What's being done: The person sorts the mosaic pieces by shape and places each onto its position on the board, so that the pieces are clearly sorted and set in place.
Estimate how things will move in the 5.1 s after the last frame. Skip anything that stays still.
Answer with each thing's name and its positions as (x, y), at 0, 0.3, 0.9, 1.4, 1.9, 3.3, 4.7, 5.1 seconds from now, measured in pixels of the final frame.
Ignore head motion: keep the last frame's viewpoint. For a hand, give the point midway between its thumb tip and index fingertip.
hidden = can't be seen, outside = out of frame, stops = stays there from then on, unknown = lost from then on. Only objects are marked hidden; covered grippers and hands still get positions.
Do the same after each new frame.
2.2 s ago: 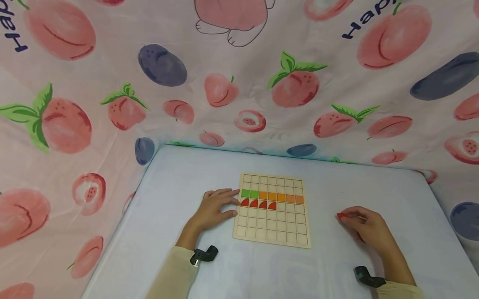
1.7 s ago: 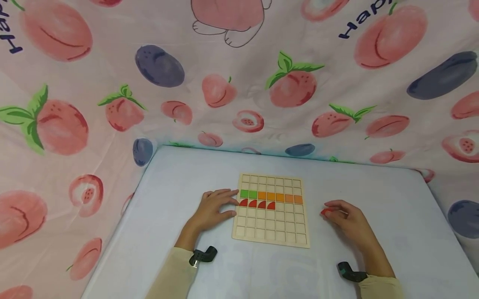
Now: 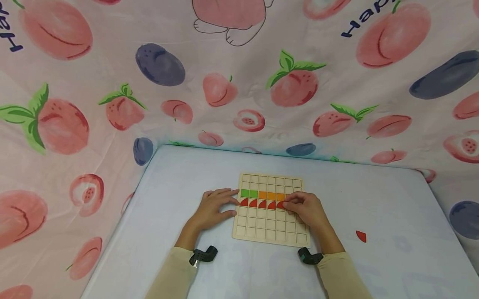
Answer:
right hand: (285, 202) (286, 204) (284, 204) (284, 205) (284, 206) (348, 224) (356, 233) (353, 229)

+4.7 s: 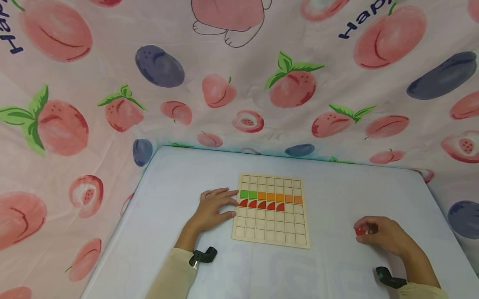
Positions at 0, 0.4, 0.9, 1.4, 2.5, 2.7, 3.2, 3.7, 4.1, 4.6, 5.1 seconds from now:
red quarter-circle mosaic piece: (360, 232) (359, 229) (338, 223) (321, 216) (292, 205) stops
right hand: (355, 233) (352, 229) (336, 221) (321, 213) (294, 203) (294, 202) (293, 205) stops

